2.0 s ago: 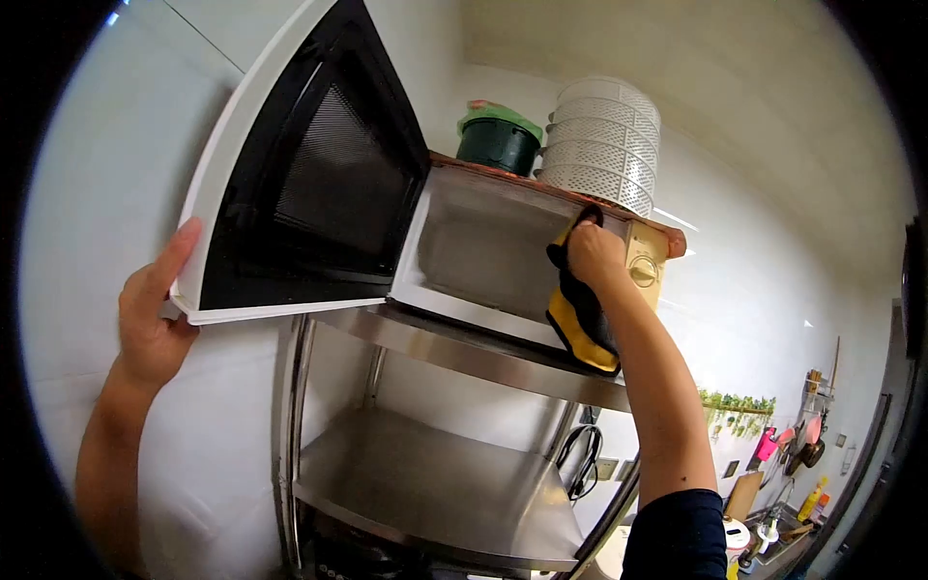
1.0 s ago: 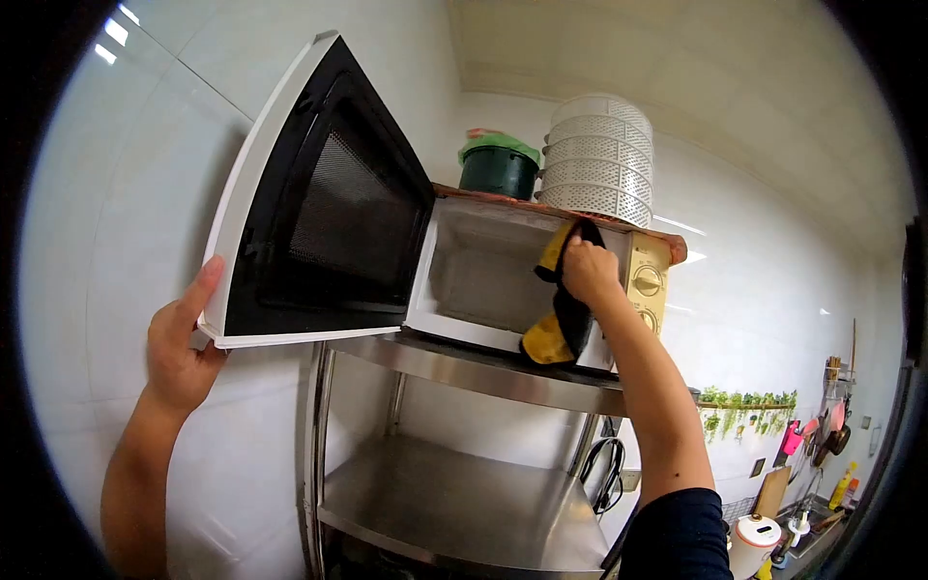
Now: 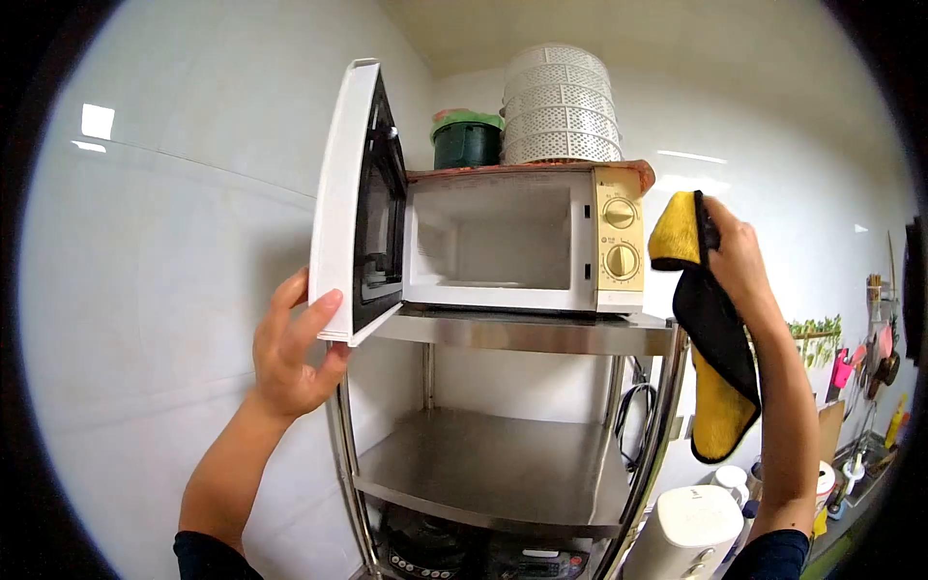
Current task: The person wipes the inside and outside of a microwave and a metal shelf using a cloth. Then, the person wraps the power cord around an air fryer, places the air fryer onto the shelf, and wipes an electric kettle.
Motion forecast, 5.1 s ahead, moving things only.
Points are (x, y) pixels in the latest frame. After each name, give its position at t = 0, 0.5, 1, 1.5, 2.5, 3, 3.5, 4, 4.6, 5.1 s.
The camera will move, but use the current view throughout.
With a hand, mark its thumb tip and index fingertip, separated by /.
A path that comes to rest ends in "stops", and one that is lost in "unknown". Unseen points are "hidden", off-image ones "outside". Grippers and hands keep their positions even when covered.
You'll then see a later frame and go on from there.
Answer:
yellow and dark gray cloth: (708, 319) (487, 290) (349, 238) (376, 250) (374, 257) (382, 287) (378, 295) (311, 336) (343, 355) (333, 347)
microwave door: (362, 210) (343, 215) (355, 212) (347, 212) (341, 216) (345, 218) (340, 220) (336, 220) stops
left hand: (343, 339)/(340, 296) (288, 292)/(274, 267) (336, 272)/(296, 181) (353, 266)/(294, 187) (339, 263)/(286, 188) (333, 264)/(285, 186) (326, 260)/(268, 189) (278, 240)/(256, 196) (270, 241)/(243, 199) (276, 237)/(248, 193)
right hand: (716, 245)/(703, 198) (506, 219)/(505, 203) (360, 211)/(366, 161) (403, 203)/(404, 196) (390, 213)/(399, 201) (398, 242)/(395, 244) (391, 274)/(389, 269) (321, 354)/(311, 308) (349, 323)/(342, 311) (346, 331)/(345, 306)

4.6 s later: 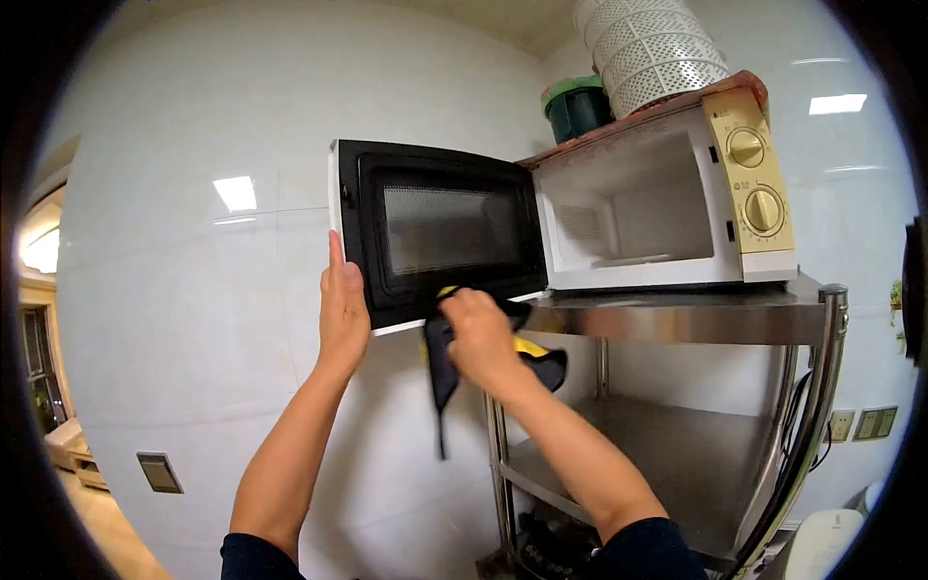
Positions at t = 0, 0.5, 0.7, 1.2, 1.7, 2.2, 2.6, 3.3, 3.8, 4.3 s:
yellow and dark gray cloth: (451, 355) (445, 348) (382, 369) (378, 372) (350, 399) (440, 456) (466, 454) (451, 453) (415, 395) (475, 286)
left hand: (354, 268)/(334, 237) (356, 264)/(334, 233) (347, 262)/(329, 231) (329, 260)/(327, 228) (309, 254)/(339, 228) (361, 390)/(382, 378) (402, 444)/(403, 389) (444, 472)/(450, 457) (396, 379)/(408, 364) (334, 288)/(315, 274)
right hand: (457, 324)/(448, 314) (459, 331)/(452, 308) (409, 363)/(395, 334) (407, 368)/(388, 339) (380, 380)/(359, 349) (446, 373)/(424, 369) (446, 421)/(437, 418) (460, 410)/(426, 406) (421, 448)/(406, 365) (489, 251)/(492, 222)

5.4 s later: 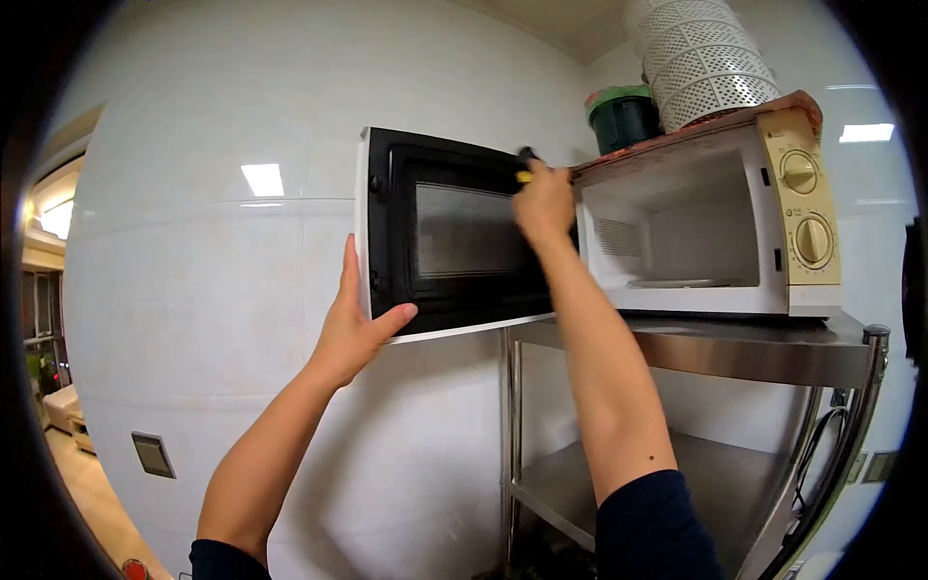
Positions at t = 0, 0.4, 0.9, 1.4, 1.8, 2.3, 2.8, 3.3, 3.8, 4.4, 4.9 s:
yellow and dark gray cloth: (526, 167) (460, 169) (513, 199) (535, 240) (609, 251) (605, 216) (614, 206) (613, 215) (617, 227) (616, 223) (589, 273)
microwave door: (467, 232) (471, 233) (470, 232) (463, 231) (460, 231) (459, 234) (457, 237) (449, 236) stops
left hand: (410, 309)/(352, 238) (414, 310)/(355, 238) (412, 308)/(353, 238) (398, 315)/(358, 247) (409, 350)/(359, 261) (409, 349)/(356, 267) (403, 348)/(357, 272) (406, 343)/(363, 273) (397, 336)/(363, 279) (390, 327)/(371, 285) (399, 334)/(366, 279)
right hand: (534, 189)/(534, 165) (481, 189)/(468, 158) (521, 231)/(522, 205) (533, 237)/(539, 218) (612, 207)/(622, 213) (628, 181)/(644, 182) (648, 180)/(653, 180) (636, 185)/(635, 182) (629, 184)/(628, 184) (624, 189)/(632, 191) (585, 267)/(589, 262)

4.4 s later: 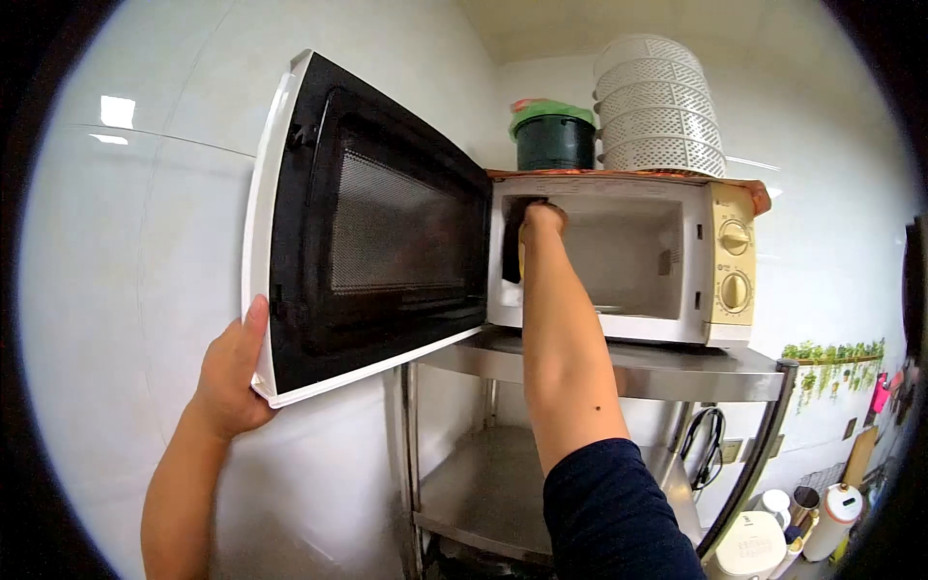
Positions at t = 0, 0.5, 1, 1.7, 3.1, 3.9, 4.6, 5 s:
yellow and dark gray cloth: (515, 235) (505, 289) (614, 360) (735, 361) (784, 388) (743, 361) (590, 349) (514, 340)
microwave door: (374, 228) (380, 227) (377, 230) (380, 226) (601, 247) (591, 256) stops
left hand: (294, 366)/(268, 299) (299, 371)/(267, 291) (295, 374)/(256, 293) (343, 405)/(253, 302) (717, 362)/(690, 325) (604, 531)/(614, 482) outside outside
right hand: (533, 203)/(538, 206) (503, 284)/(503, 277) (642, 368)/(606, 338) (753, 377)/(745, 339) (781, 404)/(796, 373) (757, 373)/(758, 338) (471, 336)/(465, 324) (538, 353)/(510, 337)

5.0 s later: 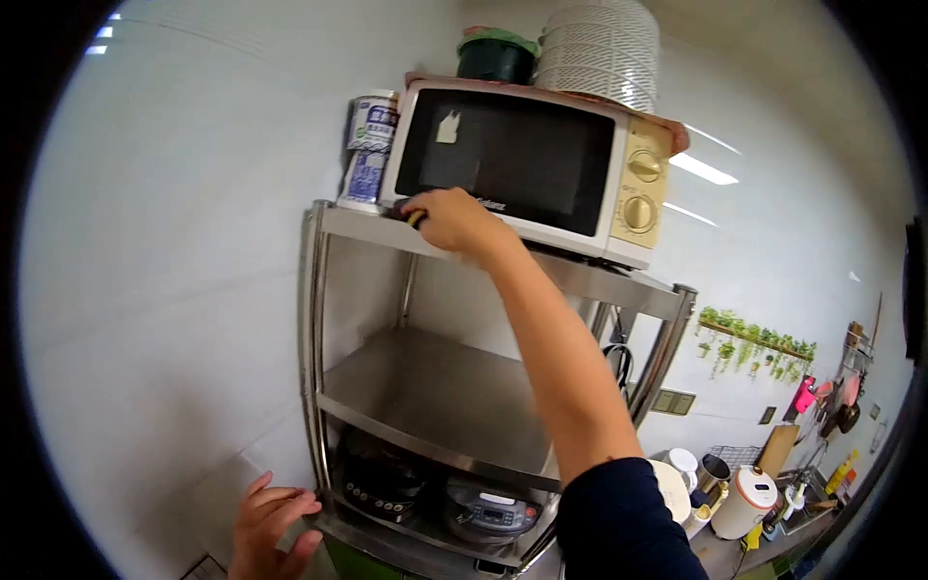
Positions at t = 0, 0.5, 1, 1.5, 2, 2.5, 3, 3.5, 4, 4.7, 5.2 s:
yellow and dark gray cloth: (410, 210) (639, 259) (366, 208) (488, 228) (620, 262) (512, 201) (653, 373) (665, 426) (671, 301) (354, 226) (323, 284)
left hand: (323, 533)/(312, 506) (338, 526)/(343, 499) (271, 538)/(269, 525) (307, 530)/(308, 518) (355, 548)/(362, 534) outside/(362, 570) (604, 479)/(548, 396) (671, 422)/(620, 383) (672, 313)/(679, 284) (358, 225)/(344, 204) (329, 295)/(327, 264)
right hand: (429, 224)/(408, 209) (664, 275)/(641, 245) (378, 209)/(378, 208) (510, 239)/(501, 229) (644, 269)/(641, 265) (528, 191)/(528, 181) (695, 304)/(676, 299) (675, 478)/(684, 436) (632, 399)/(677, 359) stops

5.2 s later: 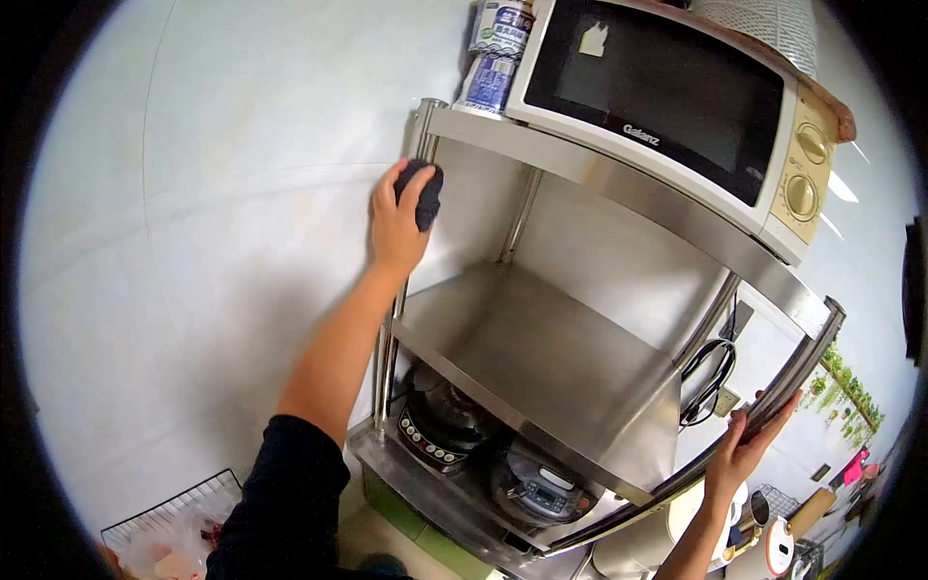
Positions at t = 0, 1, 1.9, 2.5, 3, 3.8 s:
yellow and dark gray cloth: (422, 194) (399, 305) (392, 370) (381, 419) (447, 435) (485, 490)
left hand: (428, 209)/(430, 170) (405, 311)/(391, 270) (400, 373)/(372, 345) (389, 425)/(373, 405) (446, 431)/(431, 422) (478, 483)/(479, 471)
right hand: (747, 416)/(797, 393) (748, 410)/(792, 392) (748, 411)/(792, 393) (745, 410)/(793, 394) (717, 467)/(768, 445) outside/(604, 567)

